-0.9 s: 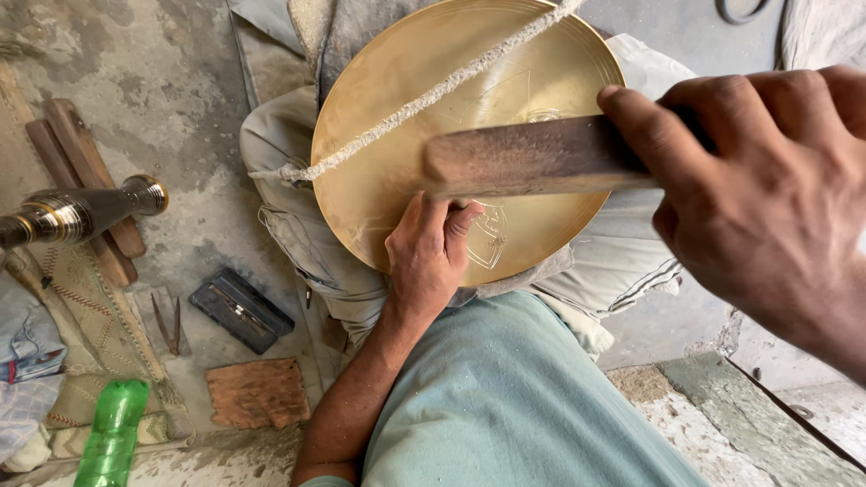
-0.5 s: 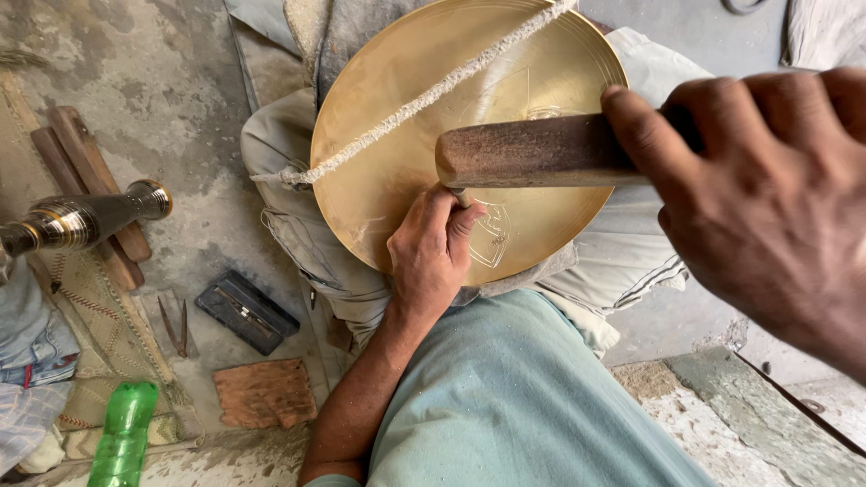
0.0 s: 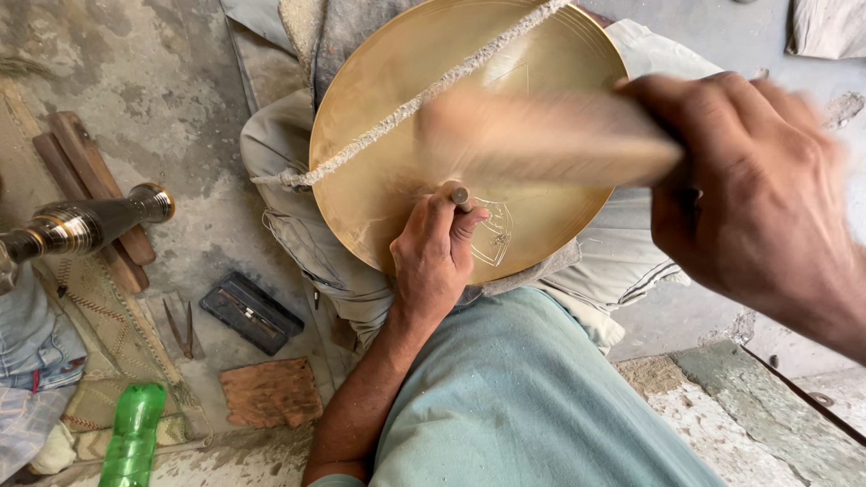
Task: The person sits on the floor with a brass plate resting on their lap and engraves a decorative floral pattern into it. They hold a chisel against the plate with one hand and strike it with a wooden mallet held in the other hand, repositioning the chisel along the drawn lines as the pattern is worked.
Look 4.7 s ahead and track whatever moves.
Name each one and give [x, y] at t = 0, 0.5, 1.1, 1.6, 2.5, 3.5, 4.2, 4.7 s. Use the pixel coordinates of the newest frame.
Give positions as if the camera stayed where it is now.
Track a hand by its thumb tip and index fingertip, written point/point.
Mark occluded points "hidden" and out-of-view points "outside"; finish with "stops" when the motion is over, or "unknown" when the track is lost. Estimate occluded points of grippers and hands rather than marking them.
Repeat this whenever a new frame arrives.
wooden mallet stick: [589, 138] [596, 152] [595, 163] [588, 159] [580, 148] [577, 144] [572, 144] [611, 167]
small metal chisel: [464, 202] [464, 205] [463, 208] [462, 208] [457, 205] [455, 207] [451, 212] [451, 215]
left hand: [484, 208]/[465, 191] [481, 210]/[463, 188] [482, 212]/[463, 198] [479, 213]/[461, 200] [475, 216]/[457, 201] [476, 221]/[456, 205] [469, 222]/[456, 211] [471, 222]/[453, 203]
right hand: [670, 158]/[631, 85] [671, 170]/[633, 91] [667, 173]/[628, 96] [668, 168]/[633, 91] [656, 169]/[623, 102] [657, 171]/[609, 109] [649, 178]/[610, 123] [646, 170]/[609, 110]

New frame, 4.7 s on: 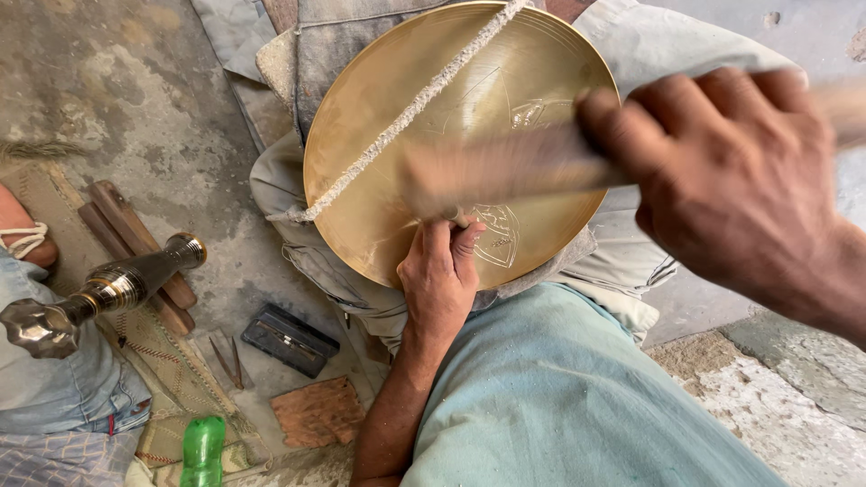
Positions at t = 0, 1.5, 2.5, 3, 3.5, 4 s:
wooden mallet stick: [609, 150] [594, 152] [558, 141] [657, 145] [773, 155] [769, 184]
small metal chisel: [460, 221] [462, 225] [459, 216] [395, 247] [372, 286] [398, 333]
left hand: [481, 224]/[460, 208] [478, 226]/[459, 208] [479, 228]/[459, 217] [424, 247]/[411, 236] [401, 286]/[374, 273] [424, 335]/[400, 319]
right hand: [646, 147]/[596, 93] [630, 155]/[595, 87] [646, 153]/[588, 101] [706, 168]/[718, 104] [703, 180]/[736, 156] [704, 206]/[739, 179]

